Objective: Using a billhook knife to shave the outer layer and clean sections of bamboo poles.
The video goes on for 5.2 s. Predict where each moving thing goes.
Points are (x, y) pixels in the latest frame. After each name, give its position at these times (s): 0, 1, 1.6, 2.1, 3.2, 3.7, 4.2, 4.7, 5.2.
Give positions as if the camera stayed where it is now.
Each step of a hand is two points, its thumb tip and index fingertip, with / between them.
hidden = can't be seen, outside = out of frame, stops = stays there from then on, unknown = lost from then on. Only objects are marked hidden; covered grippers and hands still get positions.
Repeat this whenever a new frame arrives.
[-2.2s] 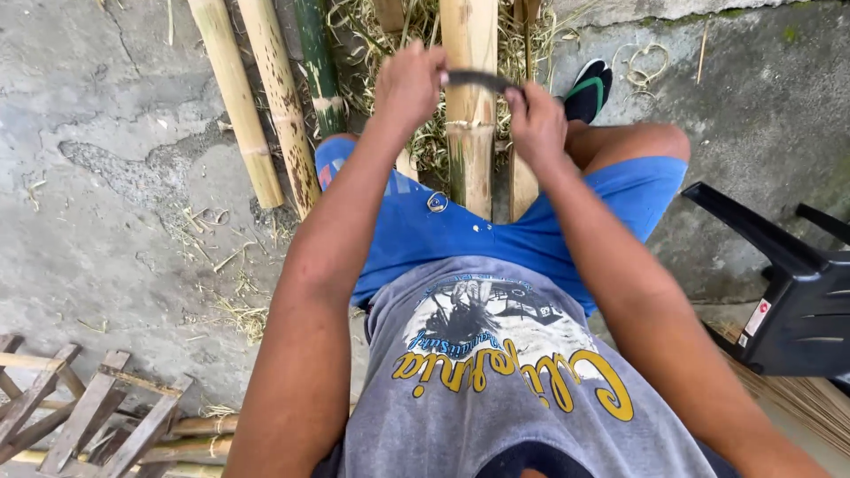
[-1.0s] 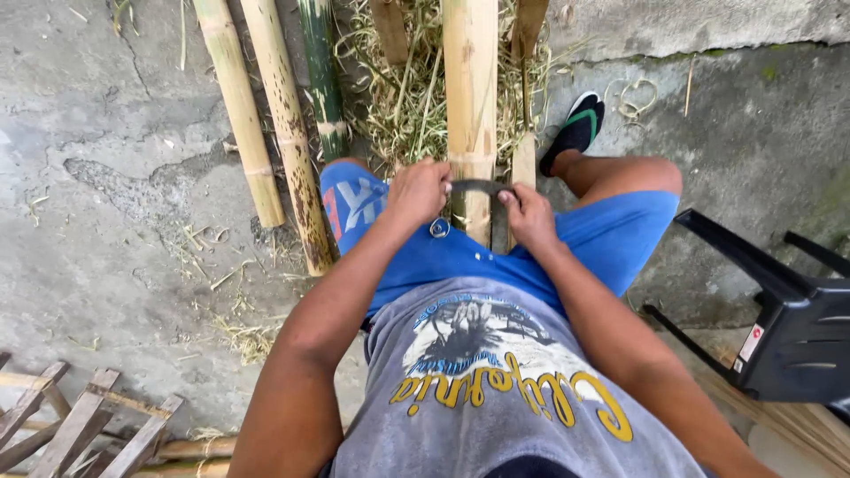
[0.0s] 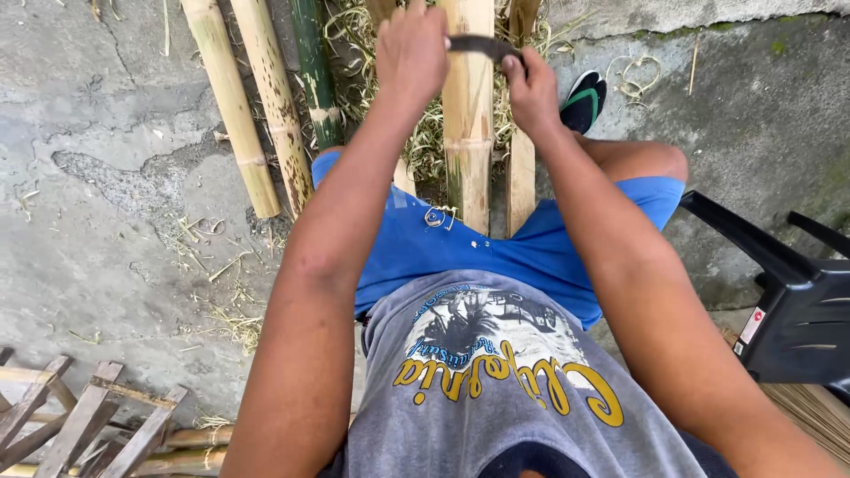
curved billhook knife: (494, 48) (502, 103) (506, 58) (497, 149) (500, 104) (497, 96) (492, 150) (501, 131) (493, 187)
left hand: (442, 48)/(435, 51) (456, 90)/(450, 93) (460, 50)/(458, 46) (452, 149)/(450, 148) (456, 86)/(457, 89) (461, 85)/(456, 89) (463, 118)/(462, 117) (468, 128)/(467, 125) (461, 187)/(458, 187)
right hand: (507, 66)/(514, 79) (515, 109)/(521, 120) (516, 75)/(517, 87) (508, 158)/(512, 166) (510, 115)/(508, 121) (505, 110)/(506, 120) (499, 147)/(497, 152) (502, 151)/(497, 153) (500, 193)/(497, 200)

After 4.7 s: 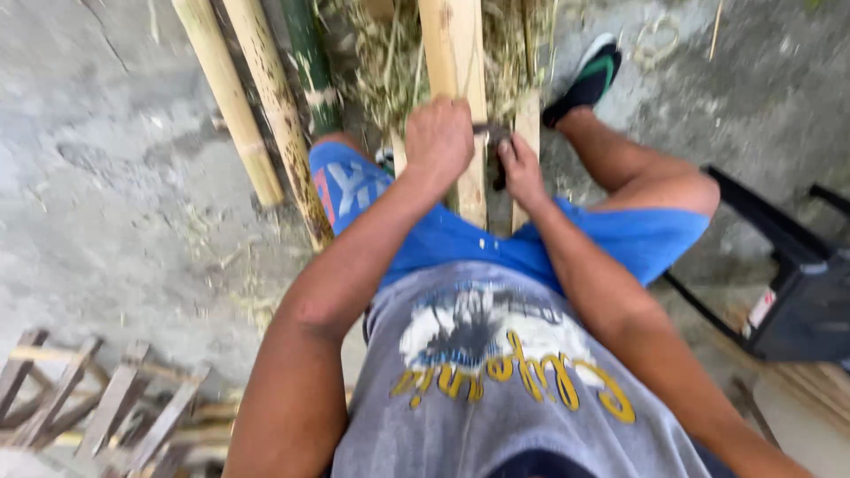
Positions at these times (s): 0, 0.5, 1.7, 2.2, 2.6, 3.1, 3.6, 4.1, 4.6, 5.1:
curved billhook knife: (495, 130) (490, 187) (603, 5) (675, 37) (727, 79) (772, 40) (692, 58) (619, 97) (562, 85) (525, 93)
thick, partly shaved bamboo pole: (456, 69) (456, 69) (381, 22) outside outside outside (197, 32) (284, 76) (297, 75) (284, 142)
left hand: (459, 132)/(459, 128) (455, 191)/(453, 190) (484, 81)/(454, 2) (450, 63)/(473, 47) (374, 77)/(382, 47) (319, 75)/(294, 36) (380, 31)/(359, 4) (419, 168)/(397, 157) (429, 193)/(410, 174) (434, 184)/(392, 161)
right hand: (499, 150)/(494, 150) (498, 191)/(496, 198) (603, 37)/(581, 52) (674, 56)/(644, 67) (728, 91)/(701, 99) (771, 61)/(733, 71) (696, 74)/(665, 92) (624, 108)/(604, 125) (571, 108)/(554, 124) (522, 113)/(515, 116)

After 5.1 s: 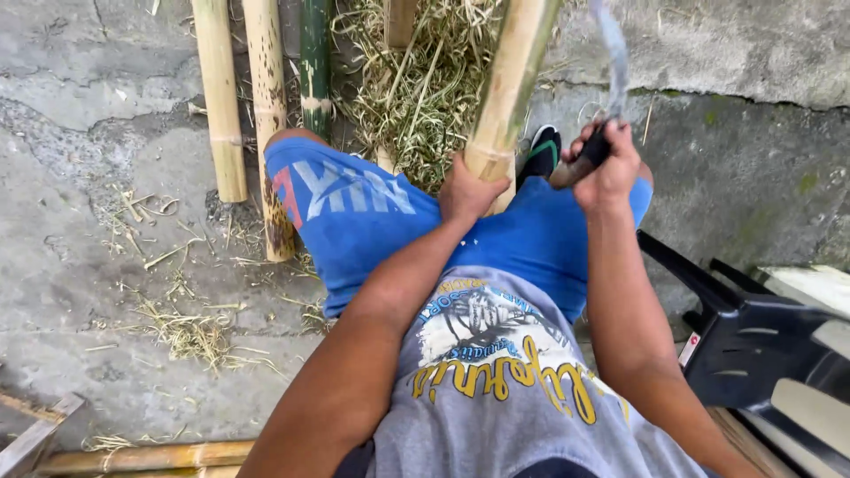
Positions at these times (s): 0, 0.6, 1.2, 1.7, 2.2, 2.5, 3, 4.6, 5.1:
curved billhook knife: (616, 104) (632, 145) (630, 159) (625, 133) (616, 102) (614, 97) (644, 108) outside outside
thick, partly shaved bamboo pole: (518, 53) (526, 16) (487, 33) (503, 21) (521, 10) (505, 15) (485, 16) (512, 38) (512, 38)
left hand: (507, 174)/(461, 148) (518, 181)/(474, 153) (513, 143)/(469, 123) (515, 140)/(469, 123) (523, 134)/(473, 117) stops
right hand: (611, 120)/(599, 123) (636, 156)/(616, 164) (633, 172)/(619, 181) (627, 147)/(613, 156) (627, 116)/(600, 130) (623, 112)/(594, 128) (646, 128)/(627, 134) outside outside

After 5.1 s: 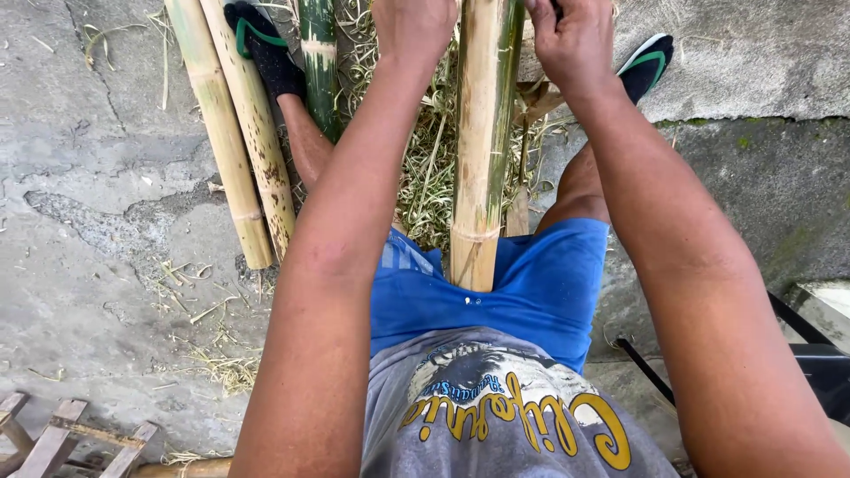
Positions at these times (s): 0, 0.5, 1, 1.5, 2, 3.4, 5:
curved billhook knife: (555, 7) (497, 157) (490, 264) (502, 182) outside (503, 259) (545, 46)
right hand: outside/(543, 2) (510, 163)/(529, 176) (506, 257)/(518, 263) (516, 185)/(524, 188) (566, 4)/(568, 29) (516, 263)/(528, 270) (557, 54)/(559, 72)

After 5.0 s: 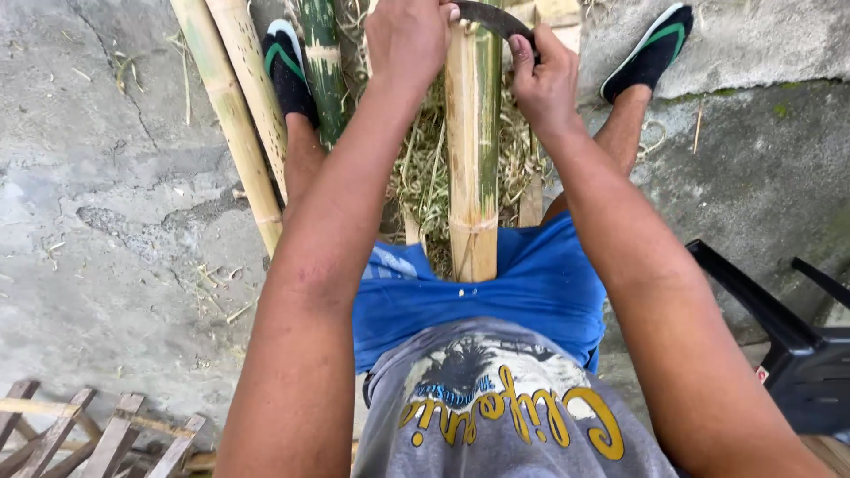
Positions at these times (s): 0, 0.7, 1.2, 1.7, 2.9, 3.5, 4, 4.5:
curved billhook knife: (502, 21) (488, 248) (482, 8) (538, 3) outside outside (470, 3) (457, 178)
left hand: (455, 13)/(439, 22) (448, 247)/(440, 248) (431, 7)/(419, 8) unknown
right hand: (518, 28)/(524, 48) (505, 243)/(513, 245) (501, 20)/(513, 40) outside/(527, 4) outside outside (485, 21)/(508, 41) (472, 190)/(492, 199)

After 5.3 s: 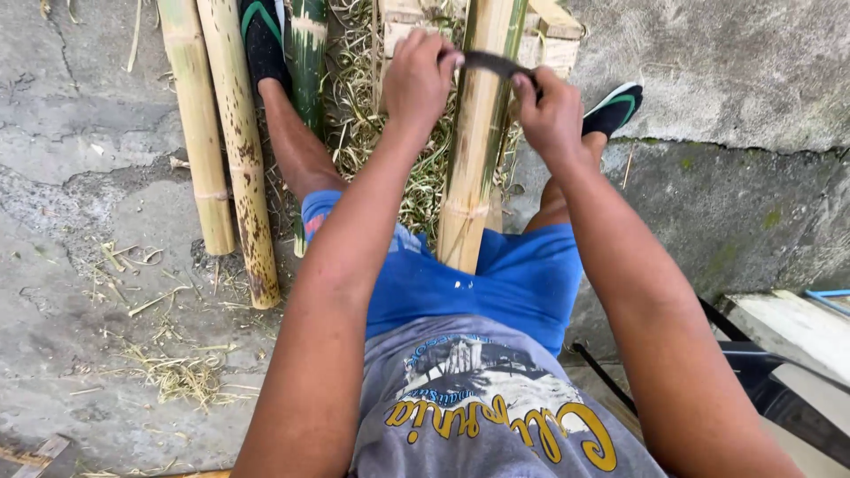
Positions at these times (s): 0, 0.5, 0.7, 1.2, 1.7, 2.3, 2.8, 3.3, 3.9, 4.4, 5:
curved billhook knife: (502, 66) outside outside (498, 121) (486, 239) (480, 202) (481, 218) (476, 243) (525, 12) (556, 8) (519, 167)
right hand: (517, 76)/(530, 94) outside outside/(545, 11) (509, 132)/(530, 147) (502, 237)/(513, 246) (496, 208)/(512, 220) (498, 220)/(507, 232) (490, 246)/(501, 249) (537, 27)/(543, 39) (553, 0)/(555, 6) (529, 171)/(540, 183)

